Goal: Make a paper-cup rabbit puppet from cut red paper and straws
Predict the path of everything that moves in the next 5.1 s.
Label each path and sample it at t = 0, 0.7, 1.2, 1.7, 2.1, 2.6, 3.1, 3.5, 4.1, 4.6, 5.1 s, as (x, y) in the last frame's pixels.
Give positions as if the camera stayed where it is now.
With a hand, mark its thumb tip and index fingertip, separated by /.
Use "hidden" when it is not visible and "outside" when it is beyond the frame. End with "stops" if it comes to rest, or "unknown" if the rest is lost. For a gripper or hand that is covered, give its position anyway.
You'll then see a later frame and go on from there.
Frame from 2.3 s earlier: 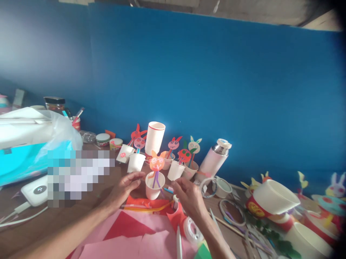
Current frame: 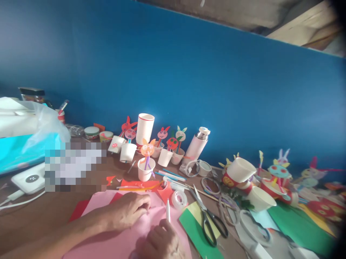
paper cup with orange rabbit face and purple straws: (146, 168) (146, 168) (146, 168) (146, 168) (145, 167) (162, 159) (149, 177) (147, 178) (145, 177) (142, 176) (144, 178)
left hand: (144, 208)/(142, 215) (148, 197)/(145, 204) (149, 196)/(145, 205) (136, 171)/(137, 177) (119, 150)/(121, 156) (125, 154)/(126, 159) unknown
right hand: (140, 242)/(144, 249) (148, 233)/(153, 229) (150, 227)/(155, 232) unknown

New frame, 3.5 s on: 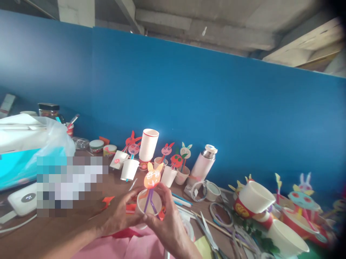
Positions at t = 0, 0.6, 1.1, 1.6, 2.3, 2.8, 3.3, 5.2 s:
paper cup with orange rabbit face and purple straws: (149, 203) (147, 202) (144, 199) (146, 202) (144, 206) (143, 209) (143, 210) (143, 213)
left hand: (147, 215)/(148, 188) (146, 211)/(152, 189) (140, 206)/(148, 187) (140, 205)/(148, 188) (142, 199)/(151, 195) (140, 203)/(149, 194) (137, 205)/(148, 191) (139, 203)/(141, 201)
right hand: (144, 217)/(157, 184) (148, 215)/(156, 184) (154, 206)/(157, 207) (157, 210)/(157, 218) (157, 217)/(153, 220) (158, 223)/(151, 225) (159, 224)/(151, 226) (157, 215)/(153, 221)

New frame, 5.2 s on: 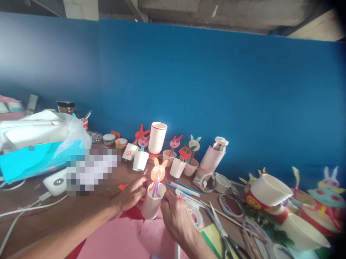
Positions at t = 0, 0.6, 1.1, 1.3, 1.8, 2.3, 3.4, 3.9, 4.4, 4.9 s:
paper cup with orange rabbit face and purple straws: (154, 199) (156, 199) (156, 189) stops
left hand: (151, 190)/(152, 188) (154, 189)/(152, 191) (152, 184)/(155, 180) (152, 183)/(154, 181) (151, 183)/(153, 180) (151, 184)/(153, 180) (152, 184)/(154, 186) stops
right hand: (167, 201)/(164, 207) (165, 199)/(166, 207) (167, 196)/(165, 201) (166, 196)/(165, 200) (164, 197)/(164, 196) (165, 196)/(165, 196) (169, 202)/(169, 207) (170, 204)/(165, 205) stops

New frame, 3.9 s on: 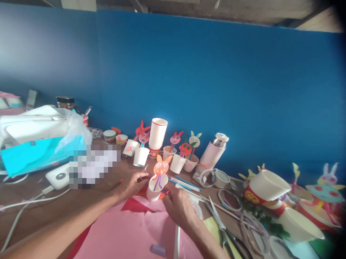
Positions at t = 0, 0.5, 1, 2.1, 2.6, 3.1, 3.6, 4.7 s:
paper cup with orange rabbit face and purple straws: (157, 186) (157, 185) (157, 185) (155, 185) (154, 185) (154, 175) (154, 166) (157, 167)
left hand: (153, 179)/(155, 181) (153, 178)/(155, 180) (153, 178)/(155, 179) (147, 177)/(150, 172) (140, 164)/(143, 161) (135, 158)/(138, 159) (138, 161)/(140, 162) (161, 204)/(163, 212)
right hand: (170, 198)/(165, 199) (169, 198)/(164, 198) (166, 193)/(166, 198) (171, 184)/(173, 191) (151, 198)/(160, 166) unknown

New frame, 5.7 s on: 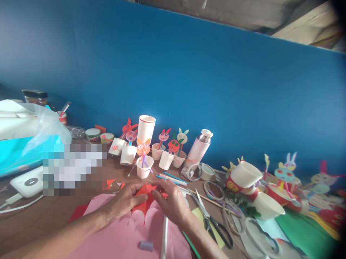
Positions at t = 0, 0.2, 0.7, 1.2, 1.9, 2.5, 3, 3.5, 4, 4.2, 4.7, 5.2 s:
spiky red paper scrap: (146, 197) (145, 196) (145, 204) (146, 197) (146, 196) (146, 186) (145, 184) (140, 207) (140, 218) (140, 222) (136, 224) (136, 224)
black-handled scissors: (207, 216) (207, 216) (207, 216) (207, 216) (208, 218) (229, 229) (205, 213) hidden hidden hidden hidden (204, 211)
white glue stick: hidden hidden hidden (174, 190) (174, 190) (174, 190) (174, 190) (174, 190) (174, 190) (171, 188) (170, 186) (144, 216)
left hand: (151, 195)/(155, 192) (150, 190)/(155, 185) (149, 201)/(147, 201) (149, 190)/(143, 193) (149, 190)/(146, 191) (144, 181)/(142, 183) (144, 175)/(138, 182) (137, 202)/(130, 209) unknown
right hand: (157, 190)/(152, 187) (166, 181)/(161, 180) (159, 191)/(156, 197) (191, 176)/(192, 186) (218, 232)/(212, 221) (227, 223)/(220, 217) (215, 219)/(212, 216) (184, 205)/(181, 199) (185, 208)/(181, 200) (178, 192)/(175, 189) (173, 192)/(172, 190) (148, 223)/(145, 222)

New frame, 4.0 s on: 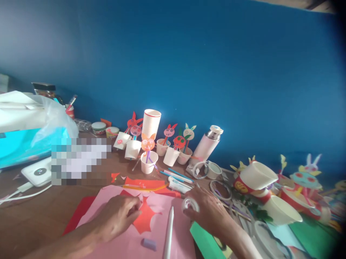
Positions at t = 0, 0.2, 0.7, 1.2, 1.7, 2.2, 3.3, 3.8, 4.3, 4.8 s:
spiky red paper scrap: (143, 214) (143, 218) (148, 221) stops
white glue stick: (178, 187) (175, 185) (175, 183) (147, 213) (143, 218) (141, 219) (141, 217) (142, 215) (140, 218) (145, 217)
right hand: (190, 206)/(185, 198) (183, 189)/(180, 186) (178, 189)/(177, 188) (151, 220)/(148, 218) (147, 225)/(145, 224) (146, 228)/(147, 230) (146, 224)/(145, 228) (144, 226)/(143, 222) (183, 218)/(177, 219) (232, 228)/(231, 234)

